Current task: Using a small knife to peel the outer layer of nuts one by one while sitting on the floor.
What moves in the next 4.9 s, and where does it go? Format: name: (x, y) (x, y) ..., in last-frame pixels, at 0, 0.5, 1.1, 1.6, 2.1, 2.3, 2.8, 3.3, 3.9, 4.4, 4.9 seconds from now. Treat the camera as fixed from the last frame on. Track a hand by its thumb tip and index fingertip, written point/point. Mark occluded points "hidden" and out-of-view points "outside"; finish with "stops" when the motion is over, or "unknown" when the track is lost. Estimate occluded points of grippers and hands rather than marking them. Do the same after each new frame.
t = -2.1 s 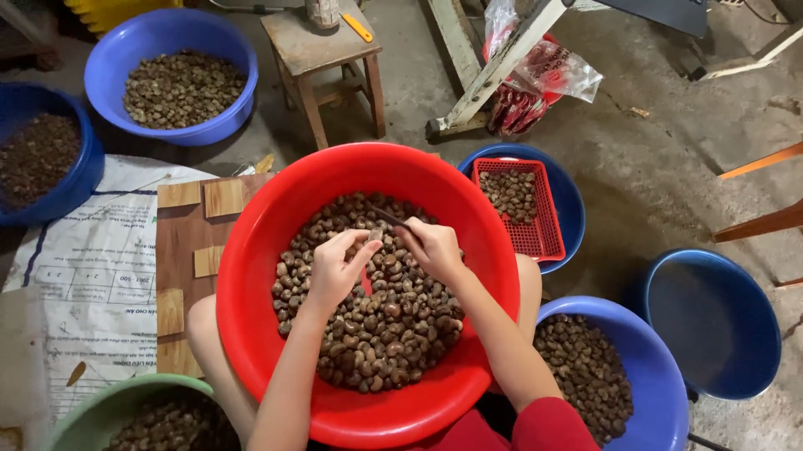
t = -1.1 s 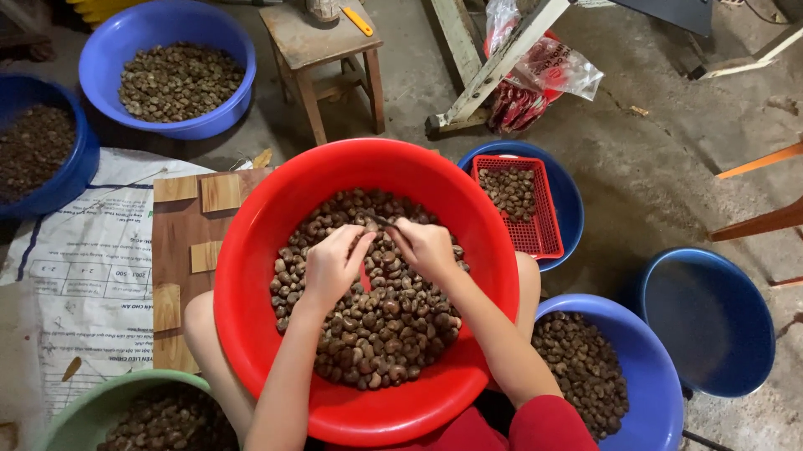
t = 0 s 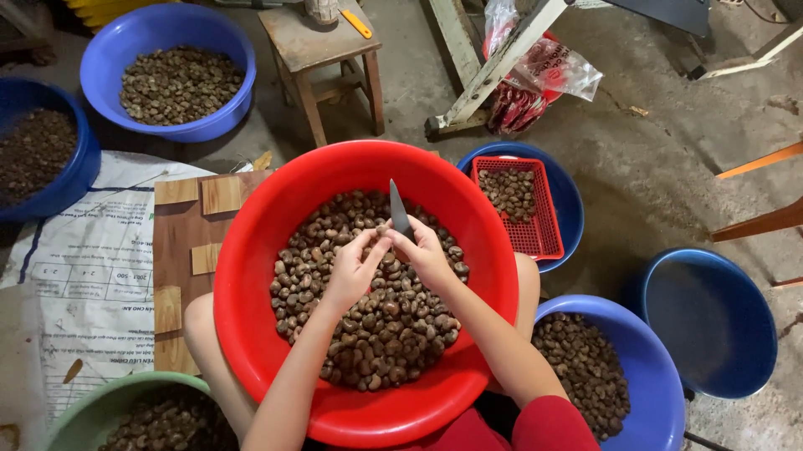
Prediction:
small dark-bladed knife: (400, 215) (394, 220) (411, 208) (446, 191) (389, 225) (393, 220) (397, 211) (386, 214) (396, 210) (403, 218) (395, 219)
brown cashew nut: (381, 229) (365, 221) (392, 238) hidden hidden hidden hidden hidden hidden hidden hidden
brown cashew nut: hidden hidden hidden hidden (373, 238) (374, 232) (372, 226) (353, 223) (383, 232) (374, 222) (383, 233)
left hand: (386, 240)/(394, 243) (365, 230)/(370, 228) (392, 247)/(390, 243) (368, 235)/(369, 210) (380, 256)/(369, 209) (378, 241)/(375, 217) (371, 228)/(378, 226) (360, 229)/(356, 220) (383, 241)/(382, 227) (369, 232)/(378, 230) (380, 244)/(380, 236)
right hand: (390, 229)/(384, 230) (396, 225)/(401, 235) (391, 229)/(395, 226) (426, 198)/(428, 198) (373, 244)/(376, 238) (379, 239)/(382, 237) (396, 225)/(394, 221) (396, 224)/(404, 229) (388, 226)/(393, 237) (398, 224)/(399, 233) (392, 226)/(403, 237)

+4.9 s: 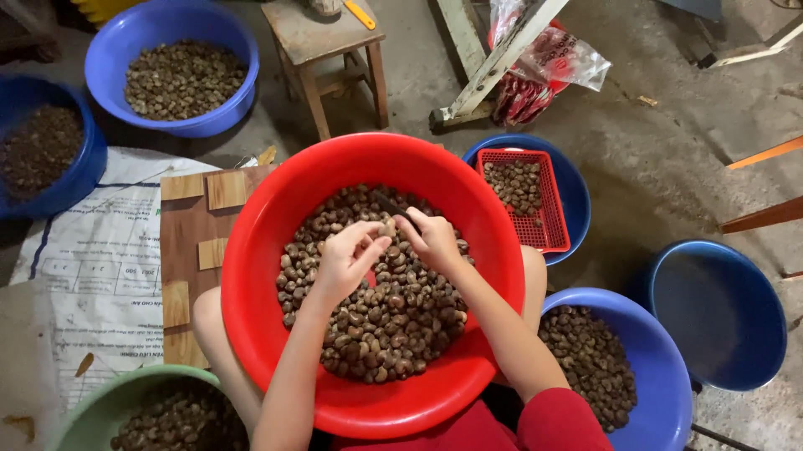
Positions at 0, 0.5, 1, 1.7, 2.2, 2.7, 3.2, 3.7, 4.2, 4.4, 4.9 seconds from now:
small dark-bladed knife: (400, 213) (404, 209) (401, 210) (502, 170) (496, 164) (427, 190) (394, 212) (397, 217) (405, 206) (409, 205) (394, 223)
brown cashew nut: hidden hidden hidden hidden hidden hidden (387, 225) (365, 207) (379, 215) (395, 231) (383, 223)
left hand: (385, 238)/(386, 230) (389, 235)/(389, 222) (370, 223)/(378, 225) (351, 223)/(329, 213) (407, 277)/(398, 267) (357, 242)/(347, 226) (389, 234)/(389, 223) (365, 213)/(366, 214) (381, 226)/(380, 221) (395, 243)/(395, 227) (379, 229)/(372, 217)
right hand: (397, 220)/(409, 230) (400, 222)/(401, 234) (404, 219)/(406, 231) (475, 171)/(485, 168) (480, 166)/(490, 167) (417, 196)/(425, 190) (395, 221)/(397, 218) (396, 224)/(404, 227) (403, 217)/(412, 224) (397, 216)/(403, 229) (396, 223)/(400, 232)

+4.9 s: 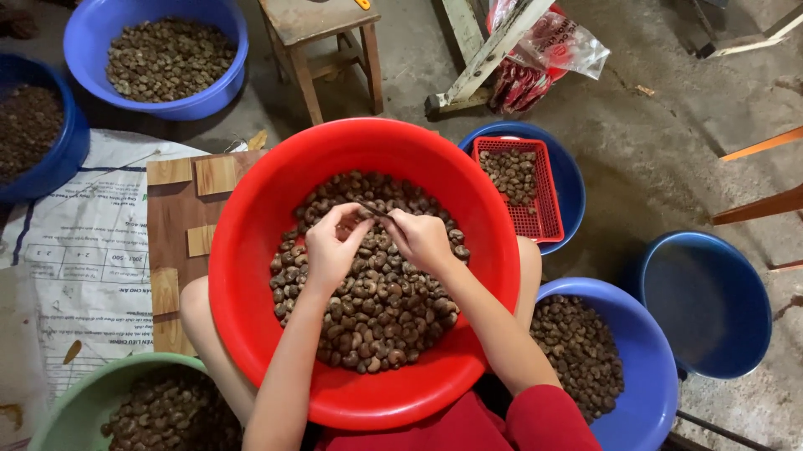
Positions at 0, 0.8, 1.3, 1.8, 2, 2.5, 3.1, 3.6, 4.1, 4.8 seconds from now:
small dark-bladed knife: (385, 217) (389, 204) (391, 215) (391, 213) (391, 212) (546, 167) (452, 183) (395, 218) (405, 201) (402, 197)
brown cashew nut: (374, 217) (378, 226) (366, 215) (381, 228) (376, 234) hidden hidden hidden hidden hidden
left hand: (369, 223)/(362, 210) (383, 233)/(383, 218) (366, 224)/(371, 225) (385, 238)/(380, 229) (386, 235)/(383, 224) (442, 337)/(456, 310) (425, 246)/(421, 245) (374, 216)/(390, 252) (383, 222)/(384, 208) (380, 221)/(375, 209)
right hand: (387, 216)/(392, 226) (384, 216)/(384, 227) (394, 212)/(398, 218) (393, 216)/(395, 223) (376, 233)/(384, 217) (521, 159)/(531, 163) (435, 189)/(440, 189) (380, 233)/(380, 219) (392, 213)/(395, 215) (402, 207)/(400, 219)

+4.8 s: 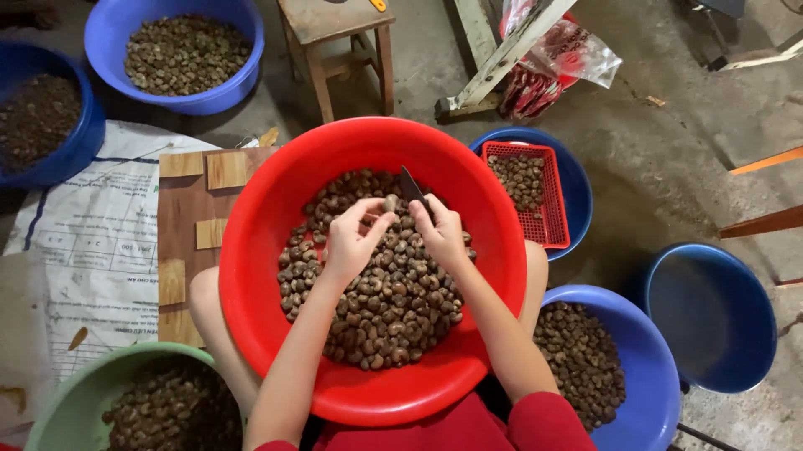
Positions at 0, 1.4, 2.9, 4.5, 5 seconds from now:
small dark-bladed knife: (415, 195) (409, 204) (488, 170) hidden hidden
brown cashew nut: (390, 203) (392, 224) hidden hidden hidden
left hand: (393, 217)/(389, 206) (399, 232)/(402, 218) (409, 291)/(406, 273) (394, 232)/(382, 220) (391, 229)/(379, 221)
right hand: (415, 205)/(413, 217) (400, 218)/(399, 225) (475, 172)/(492, 168) (638, 381)/(638, 395) (604, 365)/(606, 375)

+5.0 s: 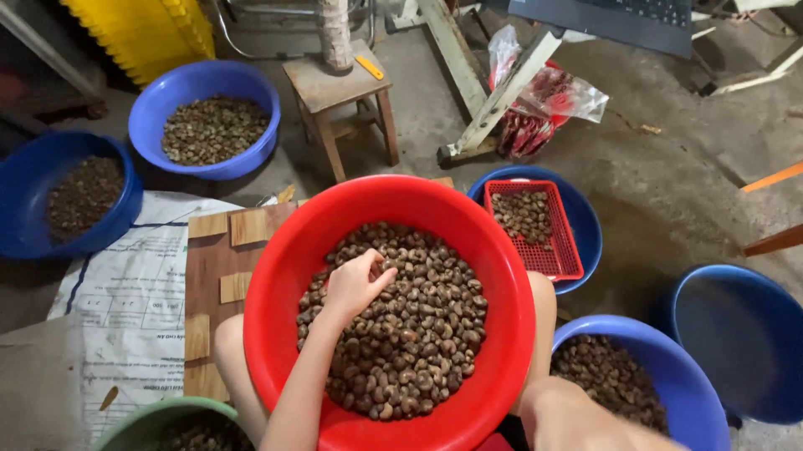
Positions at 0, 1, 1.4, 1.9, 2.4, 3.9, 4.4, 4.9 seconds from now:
small dark-bladed knife: hidden (407, 231) (406, 242) (403, 251) (398, 245) (398, 247) (406, 246) (521, 211)
brown cashew nut: (383, 263) (384, 252) (384, 256) (369, 248) (384, 267) (365, 251) (389, 269) hidden
left hand: (392, 274)/(380, 267) (382, 262)/(380, 253) (380, 258)/(394, 264) (369, 260)/(375, 253) (386, 279)/(383, 263) (368, 262)/(363, 250) (398, 277)/(391, 266) (414, 334)/(412, 312)
right hand: (585, 391)/(587, 401) (386, 252)/(395, 246) (392, 254)/(393, 246) (402, 253)/(406, 248) (391, 266)/(390, 256) (399, 256)/(407, 259) (393, 265)/(392, 257) (492, 212)/(506, 207)

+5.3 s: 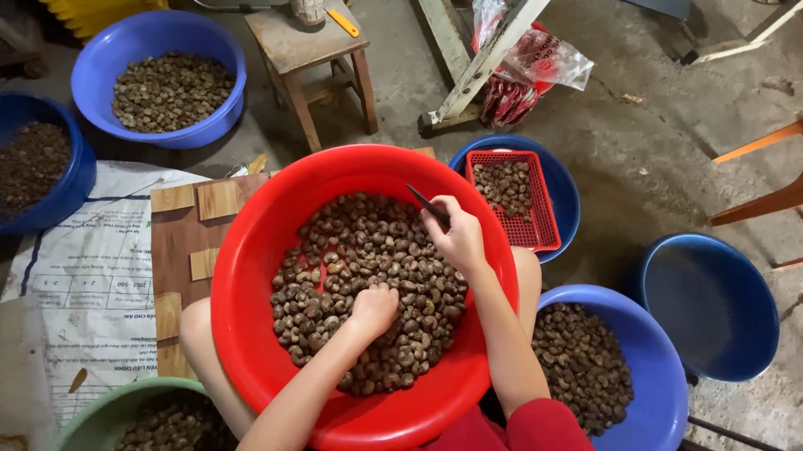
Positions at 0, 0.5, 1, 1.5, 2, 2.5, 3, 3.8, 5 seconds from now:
small dark-bladed knife: (430, 208) (398, 228) (395, 221) (392, 230) (399, 224) (390, 231) (390, 236) (379, 245) (529, 189)
brown cashew nut: hidden (383, 241) (368, 234) (357, 233) (380, 242) (361, 235) (379, 259) (366, 242) hidden
left hand: (390, 304)/(388, 298) (387, 255)/(387, 246) (370, 242)/(366, 228) (362, 242)/(357, 230) (377, 251)/(385, 260) (360, 243)/(366, 244) (383, 266)/(379, 256) (361, 244)/(364, 243) (335, 271)/(324, 262)
right hand: (424, 213)/(431, 204) (388, 239)/(390, 231) (390, 233)/(389, 231) (393, 239)/(395, 234) (385, 238)/(383, 233) (393, 238)/(397, 240) (380, 249)/(383, 242) (388, 244)/(386, 247) (503, 185)/(512, 181)

